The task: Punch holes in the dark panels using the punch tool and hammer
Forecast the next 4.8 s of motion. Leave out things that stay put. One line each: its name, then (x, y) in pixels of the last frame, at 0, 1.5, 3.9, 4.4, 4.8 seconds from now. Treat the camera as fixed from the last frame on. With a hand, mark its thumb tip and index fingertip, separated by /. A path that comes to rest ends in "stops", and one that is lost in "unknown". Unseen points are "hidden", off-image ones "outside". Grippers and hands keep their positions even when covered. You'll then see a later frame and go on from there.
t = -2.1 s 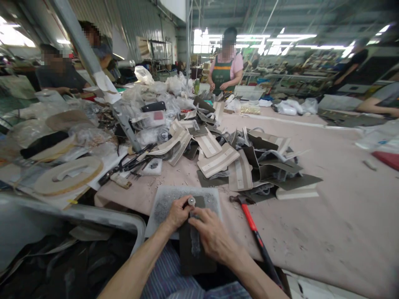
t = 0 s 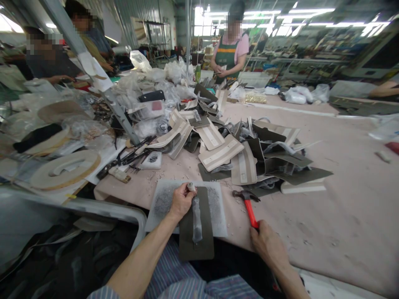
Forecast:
white-wrapped metal punch: (191, 188) (194, 191) (180, 192) (182, 190) (181, 189)
red and black claw hammer: (253, 220) (246, 214) stops
left hand: (195, 192)/(195, 188) (195, 196)/(198, 192) (185, 194)/(186, 190) (187, 195)/(182, 189) (186, 193)/(182, 188)
right hand: (253, 226)/(255, 231) (246, 217)/(246, 219) unknown

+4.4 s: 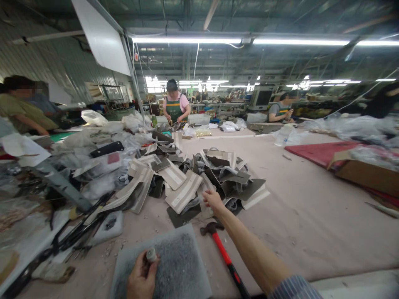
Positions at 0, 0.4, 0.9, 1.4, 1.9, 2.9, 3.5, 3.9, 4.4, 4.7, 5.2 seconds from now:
white-wrapped metal punch: (151, 256) (150, 255) (133, 261) (159, 243) (163, 241) (170, 243) (171, 244) (170, 246) (163, 240) (141, 245) (122, 254)
red and black claw hammer: (225, 255) (225, 255) (225, 255) (225, 255) (225, 255) (214, 243) (209, 213) (214, 250) (223, 256) stops
dark panel with handle and beige back: (184, 192) (184, 192) (171, 282) (176, 293) (177, 291) (177, 295) (177, 295) (177, 295) (176, 290) (177, 293) (174, 279)
left hand: (157, 260)/(152, 254) (156, 258)/(151, 252) (141, 258)/(141, 255) (165, 244)/(163, 240) (169, 243)/(167, 240) (171, 249)/(174, 246) (171, 250)/(176, 245) (171, 251)/(176, 246) (170, 244)/(167, 238) (149, 247)/(145, 241) (130, 254)/(125, 248)
right hand: (202, 192)/(203, 194) (193, 175)/(194, 178) (194, 288)/(175, 284) outside outside (211, 245)/(218, 254) (198, 229)/(201, 232) (216, 253)/(221, 260) (166, 291)/(167, 283) (184, 290)/(166, 282) (180, 267)/(180, 269)

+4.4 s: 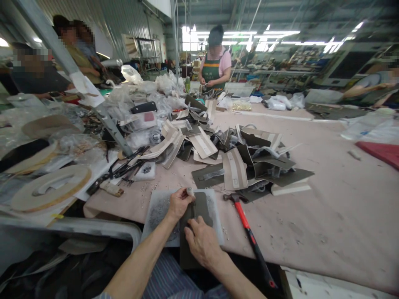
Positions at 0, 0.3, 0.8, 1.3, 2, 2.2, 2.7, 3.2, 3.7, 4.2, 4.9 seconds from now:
white-wrapped metal punch: (188, 193) (171, 190) (159, 191) (188, 196) (192, 199) (194, 199) (194, 201) (195, 202) (196, 204) (196, 203) (180, 199)
red and black claw hammer: (245, 223) (245, 223) (245, 223) (245, 223) (245, 223) (245, 223) (243, 226) (228, 213) (227, 217) (238, 218) (240, 222)
dark panel with handle and beige back: (195, 228) (197, 230) (194, 221) (195, 236) stops
left hand: (194, 197)/(192, 192) (178, 193)/(174, 189) (165, 193)/(160, 187) (193, 200)/(191, 195) (196, 203)/(196, 200) (196, 204)/(197, 203) (195, 206)/(197, 206) (195, 207)/(198, 206) (195, 207)/(199, 206) (196, 208)/(198, 206) (185, 202)/(183, 197)
right hand: (189, 226)/(188, 221) (204, 231)/(190, 221) (202, 215)/(201, 217) (191, 225)/(195, 215) (199, 224)/(199, 213) (225, 223)/(228, 214) (249, 239)/(251, 239) (231, 218)/(235, 225) (230, 224)/(235, 231) (234, 223)/(235, 214) (201, 226)/(199, 216)

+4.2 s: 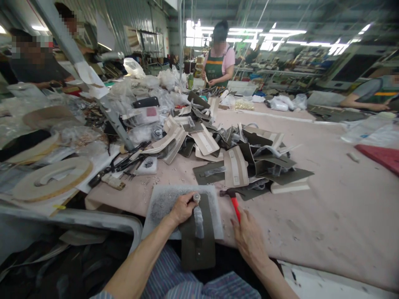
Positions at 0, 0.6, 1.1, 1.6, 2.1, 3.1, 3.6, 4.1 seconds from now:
white-wrapped metal punch: (196, 199) (182, 194) hidden hidden hidden (194, 223) (196, 220) (199, 219)
dark panel with handle and beige back: (198, 231) (197, 230) (185, 208) hidden hidden hidden hidden hidden
left hand: (196, 204)/(199, 202) (186, 197)/(184, 192) (186, 197)/(188, 197) unknown
right hand: (234, 219)/(235, 211) (201, 221)/(200, 211) (198, 189)/(196, 184) unknown

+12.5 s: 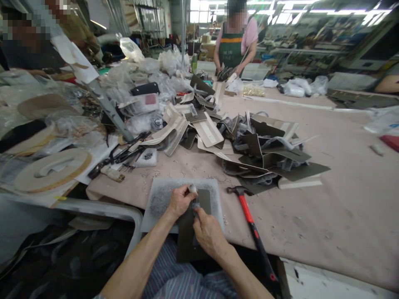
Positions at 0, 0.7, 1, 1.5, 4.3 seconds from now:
red and black claw hammer: (248, 215) (248, 215) (248, 217) (227, 201) (246, 213)
right hand: (198, 218)/(193, 211) (203, 216)/(205, 202) (248, 224)/(250, 224) (228, 209)/(232, 217) unknown

